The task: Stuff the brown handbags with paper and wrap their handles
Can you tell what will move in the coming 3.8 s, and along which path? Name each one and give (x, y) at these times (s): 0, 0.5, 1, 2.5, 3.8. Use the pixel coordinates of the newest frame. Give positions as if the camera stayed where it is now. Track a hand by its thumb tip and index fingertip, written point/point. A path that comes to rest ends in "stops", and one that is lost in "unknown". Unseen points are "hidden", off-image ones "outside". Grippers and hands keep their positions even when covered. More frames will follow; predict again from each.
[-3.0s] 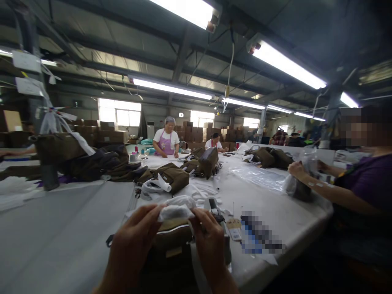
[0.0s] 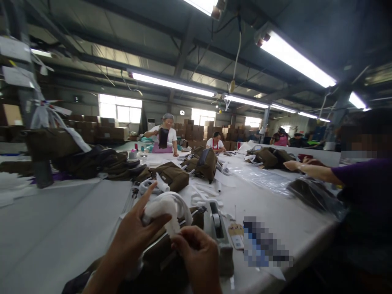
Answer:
brown handbag with wrapped handles: (162, 253) (159, 251) (156, 255) (163, 261) (163, 261)
white serrated tie strip: (171, 219) (171, 210) (167, 225) (174, 209) (179, 204)
left hand: (171, 210)/(153, 185) (166, 205)/(151, 185) (165, 211)/(154, 190) (171, 190)/(171, 190) (178, 202)/(174, 187)
right hand: (177, 232)/(179, 237) (183, 216)/(179, 202) (165, 241)/(168, 216) (182, 226)/(179, 219) (177, 206)/(177, 205)

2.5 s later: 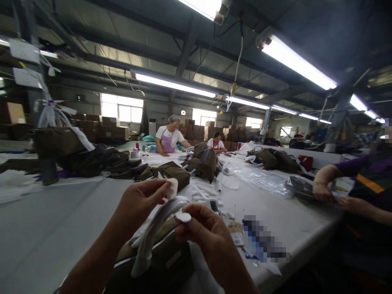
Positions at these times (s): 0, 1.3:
left hand: (175, 187)/(174, 187) (182, 197)/(178, 184)
right hand: (185, 219)/(183, 213) (180, 201)/(180, 200)

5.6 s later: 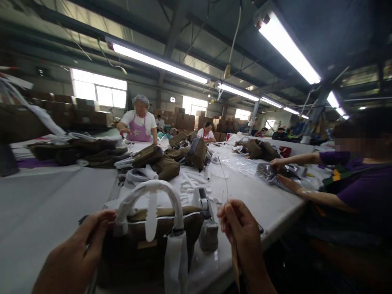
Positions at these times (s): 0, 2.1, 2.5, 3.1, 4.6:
brown handbag with wrapped handles: (150, 241) hidden (153, 262) (146, 256) (146, 256)
brown hang tag with string: (235, 260) hidden (164, 285) (157, 287) (154, 285)

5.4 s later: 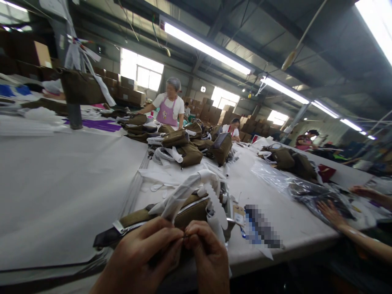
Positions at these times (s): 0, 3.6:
left hand: (176, 239)/(186, 241) (234, 161)/(230, 156)
right hand: (190, 233)/(186, 238) (272, 175)/(273, 170)

